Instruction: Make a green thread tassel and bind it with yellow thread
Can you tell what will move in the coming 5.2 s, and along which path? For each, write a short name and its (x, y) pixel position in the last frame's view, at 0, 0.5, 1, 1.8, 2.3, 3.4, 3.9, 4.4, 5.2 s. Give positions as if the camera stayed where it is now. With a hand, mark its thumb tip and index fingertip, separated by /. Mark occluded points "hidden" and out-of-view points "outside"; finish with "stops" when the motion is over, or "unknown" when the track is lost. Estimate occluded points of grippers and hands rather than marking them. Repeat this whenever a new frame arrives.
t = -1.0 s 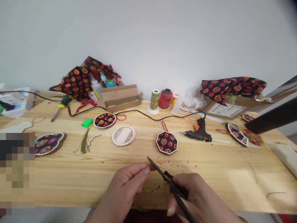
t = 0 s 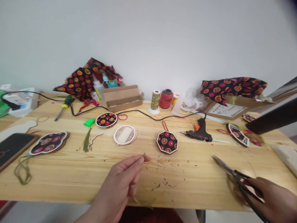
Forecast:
green thread bundle: (143, 156) (154, 164) (157, 167) (155, 167) (145, 159) (137, 159) (137, 156) (137, 153) (149, 158)
left hand: (143, 157)/(147, 159) (152, 164)/(159, 170) (158, 171)/(162, 182) (153, 170)/(156, 179) (145, 163)/(147, 167) (136, 161)/(142, 168) unknown
right hand: (238, 183)/(241, 189) (180, 172)/(176, 154) (157, 169)/(158, 173) (170, 153)/(168, 158) (173, 156)/(162, 151) (150, 34)/(154, 48) unknown

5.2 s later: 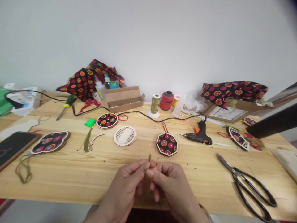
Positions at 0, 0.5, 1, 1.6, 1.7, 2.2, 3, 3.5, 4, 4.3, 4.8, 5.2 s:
green thread bundle: (149, 160) (146, 156) (135, 157) (145, 156) (149, 161) (152, 163) (153, 164) (153, 164) (151, 162) stops
thin yellow thread strand: hidden (178, 132) (167, 149) (157, 164) hidden hidden hidden hidden (155, 169) (155, 167) (157, 163) (158, 163)
left hand: (151, 163)/(157, 169) (144, 159)/(151, 160) (136, 161)/(139, 172) (144, 159)/(148, 165) (150, 163)/(154, 174) (155, 167)/(160, 169) (157, 169)/(163, 182) (155, 169)/(161, 179) (154, 165)/(160, 170) (151, 166)/(156, 168) stops
right hand: (146, 168)/(153, 184) (175, 122)/(176, 134) (142, 191)/(146, 197) (156, 168)/(159, 181) (148, 172)/(151, 181) (147, 171)/(151, 188) (148, 172)/(154, 191) (148, 172)/(151, 190) (149, 176)/(151, 192) (150, 173)/(152, 190) (153, 171)/(155, 186) (151, 170)/(154, 188)

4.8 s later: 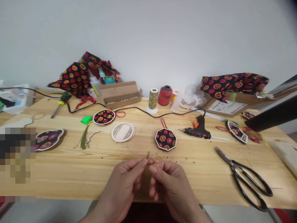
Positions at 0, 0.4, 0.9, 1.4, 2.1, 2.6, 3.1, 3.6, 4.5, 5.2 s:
green thread bundle: (148, 157) (149, 157) (150, 159) (150, 160) (152, 162) (152, 165) (152, 164) (155, 171) (156, 163) (155, 161)
left hand: (148, 160)/(153, 163) (149, 161)/(154, 163) (151, 163)/(159, 167) (153, 163)/(160, 166) (153, 165)/(155, 177) (153, 167)/(153, 184) (154, 168)/(158, 178) (155, 169)/(159, 185) (155, 166)/(159, 180) (156, 166)/(153, 182)
right hand: (151, 166)/(152, 181) (149, 165)/(151, 183) (151, 164)/(152, 185) (150, 165)/(152, 186) (154, 166)/(152, 165) (152, 167)/(155, 169) (153, 164)/(154, 165) (154, 173)/(152, 167) (157, 158)/(161, 165) (162, 150)/(158, 162)

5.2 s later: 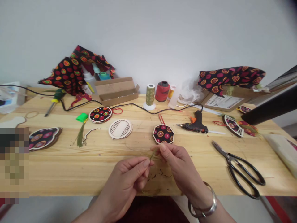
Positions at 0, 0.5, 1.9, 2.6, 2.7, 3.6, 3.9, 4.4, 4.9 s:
green thread bundle: (152, 156) (151, 160) (155, 160) (151, 172) (151, 174) (149, 184) (155, 172) (155, 169) (157, 169)
thin yellow thread strand: (155, 149) hidden (144, 151) stops
left hand: (152, 161)/(150, 176) (154, 162)/(152, 177) (156, 171)/(168, 186) (152, 166)/(152, 170) (152, 165)/(151, 168) (150, 164)/(151, 165) (147, 161)/(148, 168) (146, 157)/(145, 168) (147, 159)/(148, 169)
right hand: (159, 145)/(156, 157) (150, 158)/(155, 166) (161, 153)/(163, 159) (152, 198)/(155, 206) (152, 211)/(156, 213) outside (174, 170)/(174, 178) (235, 160)/(236, 161) (233, 169)/(232, 162)

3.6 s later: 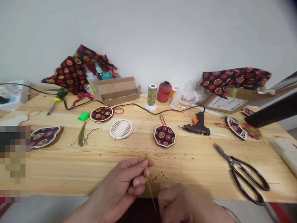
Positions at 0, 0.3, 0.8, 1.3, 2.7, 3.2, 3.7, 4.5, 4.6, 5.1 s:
black-handled scissors: (238, 168) (238, 168) (235, 167) (238, 166) (175, 184) (176, 184) (176, 185) (216, 182) (235, 167) (236, 155)
green thread bundle: (150, 186) (156, 174) (155, 171) (158, 171) (153, 174) (154, 174) (154, 175) (158, 173) stops
left hand: (150, 166)/(151, 167) (148, 162)/(149, 170) (147, 159)/(146, 170) (148, 160)/(149, 171) (149, 170)/(151, 182) (150, 169)/(150, 184) (150, 169)/(150, 183) (148, 163)/(147, 174) (148, 163)/(147, 174) (148, 164)/(149, 175)
right hand: outside (175, 172)/(175, 180) (238, 163)/(239, 165) (236, 173)/(234, 165) (167, 195)/(171, 197) (168, 201)/(176, 202) (167, 198)/(176, 204) (211, 189)/(215, 184) (224, 170)/(233, 172) (236, 156)/(239, 152)

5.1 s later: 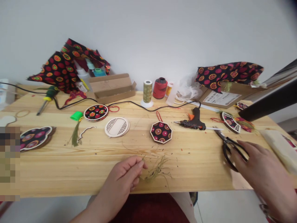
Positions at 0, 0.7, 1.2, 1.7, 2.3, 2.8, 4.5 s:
green thread bundle: (156, 169) (155, 170) (156, 171) (154, 172) (149, 172) (149, 175) hidden
left hand: (145, 161)/(146, 172) (143, 162)/(144, 172) (144, 163)/(145, 172) (142, 164)/(144, 173) (143, 165)/(142, 178) (151, 168)/(150, 183) unknown
right hand: (230, 148)/(233, 145) (199, 154)/(207, 170) (199, 154)/(206, 170) (197, 154)/(204, 168) (155, 175)/(154, 153) (146, 170)/(146, 165) (161, 150)/(160, 155)

